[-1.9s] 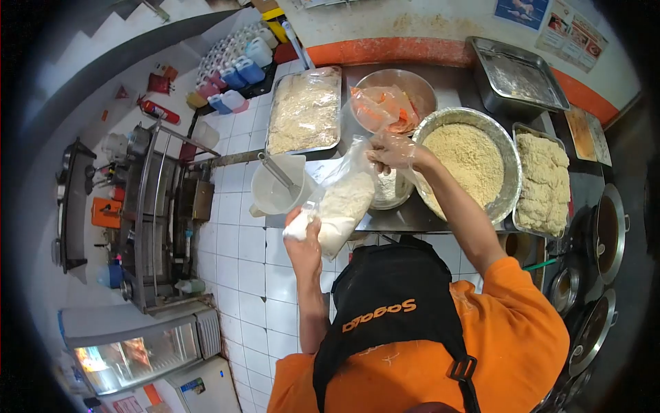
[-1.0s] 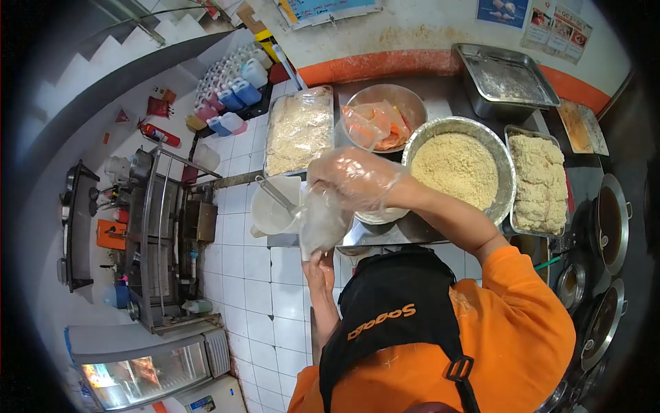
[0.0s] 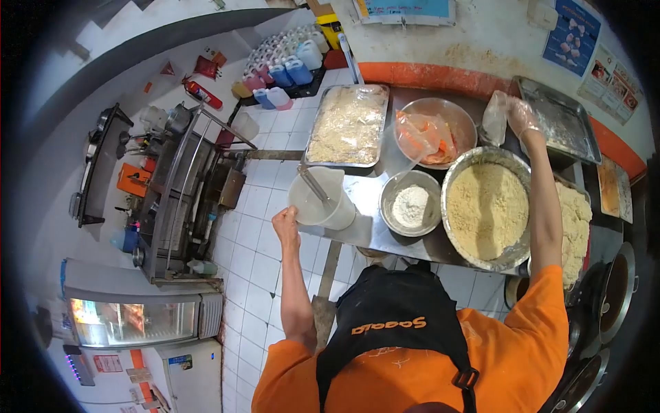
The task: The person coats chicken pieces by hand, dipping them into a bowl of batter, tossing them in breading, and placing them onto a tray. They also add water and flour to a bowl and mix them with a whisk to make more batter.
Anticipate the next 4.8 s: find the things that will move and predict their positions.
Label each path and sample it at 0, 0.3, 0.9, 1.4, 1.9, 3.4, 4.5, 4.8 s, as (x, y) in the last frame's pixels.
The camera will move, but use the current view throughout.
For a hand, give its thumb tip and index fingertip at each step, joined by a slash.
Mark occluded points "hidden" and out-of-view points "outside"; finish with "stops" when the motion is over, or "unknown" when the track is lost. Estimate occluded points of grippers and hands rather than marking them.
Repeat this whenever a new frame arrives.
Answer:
translucent plastic pitcher: (321, 199) (344, 200) (373, 211) (375, 211) (354, 203) (325, 189) stops
metal whisk: (316, 186) (316, 186) (370, 189) (369, 189) (356, 197) (413, 227) (406, 219) (401, 221)
small steel batter bowl: (411, 203) (411, 203) (411, 203) (411, 203) (411, 203) (390, 211) (378, 209) (377, 210)
left hand: (294, 209)/(293, 220) (310, 199)/(305, 211) (351, 185)/(336, 198) (357, 185)/(340, 196) (326, 187)/(319, 204) (378, 227)/(374, 206) (370, 228)/(365, 211) (368, 227)/(361, 209)
right hand: (505, 102)/(501, 95) (423, 145)/(418, 129) (385, 191)/(384, 177) (384, 192)/(380, 178) (353, 198)/(363, 192) (423, 227)/(426, 224) (414, 216)/(417, 214) (412, 218)/(412, 216)

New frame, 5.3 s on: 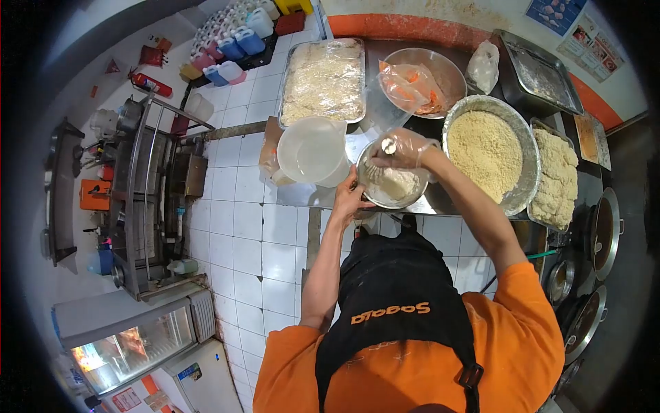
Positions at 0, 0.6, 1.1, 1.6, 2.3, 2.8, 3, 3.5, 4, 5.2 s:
translucent plastic pitcher: (312, 153) (312, 153) (312, 153) (312, 153) (312, 153) (312, 153) (312, 153) (312, 153) (312, 153) (334, 166)
metal whisk: (386, 161) (410, 171) (411, 166) (409, 167) (404, 186) (400, 180) (413, 165) (420, 170) (423, 180) (426, 178)
left hand: (363, 185)/(355, 167) (365, 194)/(355, 178) (370, 190)/(361, 174) (373, 192)/(364, 176) (369, 183)/(359, 164) (369, 185)/(357, 166) (368, 185)/(356, 167) (367, 187)/(355, 169) (283, 195)/(279, 190) (323, 158)/(302, 169)
right hand: (377, 164)/(376, 154) (411, 170)/(412, 169) (411, 166)/(412, 162) (412, 170)/(411, 169) (404, 184)/(404, 179) (403, 185)/(405, 184) (415, 169)/(415, 163) (420, 176)/(423, 164) (427, 182)/(429, 179) (427, 184)/(426, 180)

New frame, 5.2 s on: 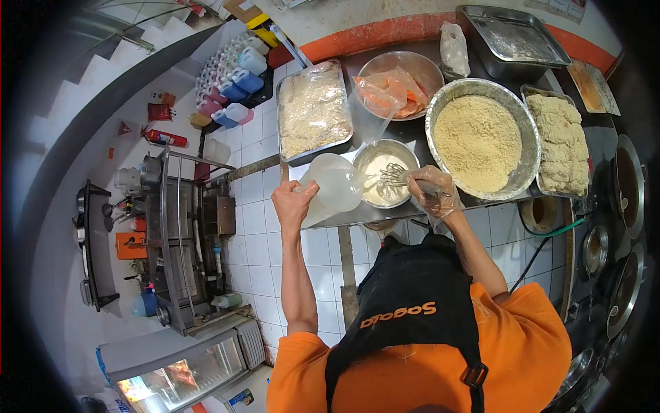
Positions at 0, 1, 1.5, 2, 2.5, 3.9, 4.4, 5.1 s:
translucent plastic pitcher: (329, 188) (306, 181) stops
metal whisk: (410, 181) (415, 173) (402, 162) (403, 162) (403, 162) (384, 171) (420, 176) (412, 176)
left hand: (314, 184)/(299, 197) (366, 201)/(356, 190) (369, 200)/(358, 188) (368, 202)/(359, 190) (369, 201)/(360, 188) (368, 197)/(363, 180) (366, 205)/(355, 191) (370, 200)/(362, 185)
right hand: (413, 186)/(412, 182) (407, 172)/(410, 170) (395, 162)/(397, 161) (398, 163)/(400, 161) (396, 172)/(397, 169) (371, 174)/(373, 167) (413, 171)/(414, 172) (404, 176)/(403, 169)

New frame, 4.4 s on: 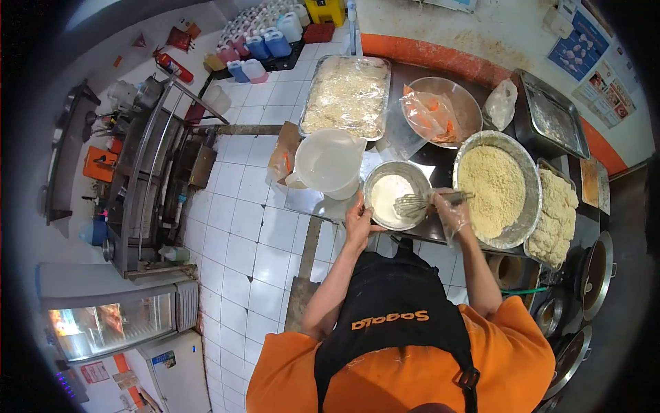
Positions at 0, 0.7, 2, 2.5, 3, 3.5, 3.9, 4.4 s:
metal whisk: (431, 200) (422, 198) (448, 185) (338, 164) (347, 158) stops
small steel batter bowl: (397, 195) (404, 192) (405, 183) stops
empty clear plastic bag with orange residue: (414, 119) (414, 119) (414, 119) (414, 119) (430, 107) (387, 32) (238, 122) (271, 148)
left hand: (373, 209)/(365, 191) (379, 206)/(374, 188) (328, 229)/(330, 217) (340, 248)/(343, 229) (435, 121)/(437, 97) (376, 28)/(366, 18) (228, 127)/(222, 123) (275, 148)/(269, 142)
right hand: (433, 195)/(432, 196) (420, 196)/(422, 188) (472, 196)/(462, 190) (340, 165)/(345, 156) (536, 195)/(534, 189) (541, 190)/(536, 188) (520, 198)/(525, 198) (508, 208)/(518, 207)

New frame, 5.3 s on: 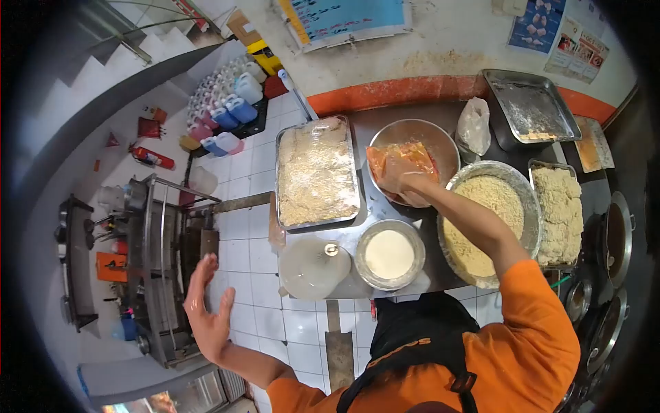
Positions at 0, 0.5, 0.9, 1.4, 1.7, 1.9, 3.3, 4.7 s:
plastic bag of marinated chicken: (402, 165) (405, 153) (416, 135) (406, 142) (414, 141) (412, 138) (427, 131) (421, 123)
left hand: (232, 291)/(208, 259) (403, 281)/(383, 245) (387, 149)/(428, 151) (398, 137)/(400, 126) (402, 115)/(401, 108) (396, 114)/(397, 110) (393, 94)/(386, 91) (373, 78)/(387, 75)
right hand: (386, 188)/(392, 181) (416, 143)/(412, 146) (425, 119)/(421, 130) (444, 154)/(433, 135) (425, 109)/(421, 105) (426, 109)/(420, 109) (431, 138)/(424, 133) (439, 130)/(439, 129)

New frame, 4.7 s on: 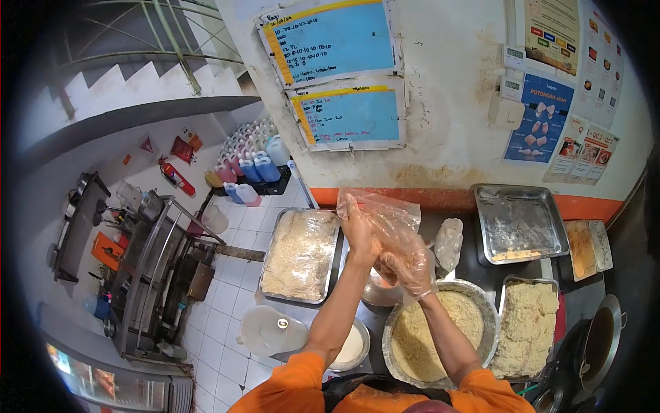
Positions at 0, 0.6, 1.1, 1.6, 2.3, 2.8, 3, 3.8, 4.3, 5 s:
plastic bag of marinated chicken: (386, 240) (389, 262) (382, 250) (403, 249) (400, 294) (387, 255) (394, 266) (385, 269) stops
left hand: (348, 197)/(363, 193) (342, 205)/(351, 202) (375, 243)/(378, 223) (403, 236)/(409, 229) (367, 306)/(393, 279) (371, 258)/(382, 247) (376, 274)/(384, 265) (372, 275)/(374, 273) (369, 279)/(368, 266) (363, 263)/(365, 262)
right hand: (389, 253)/(393, 250) (389, 270)/(389, 269) (393, 228)/(392, 236) (419, 229)/(406, 230) (438, 294)/(439, 297) (405, 256)/(412, 255) (402, 276)/(402, 258) (421, 287)/(417, 274) (472, 331)/(474, 315) (471, 331)/(473, 317)

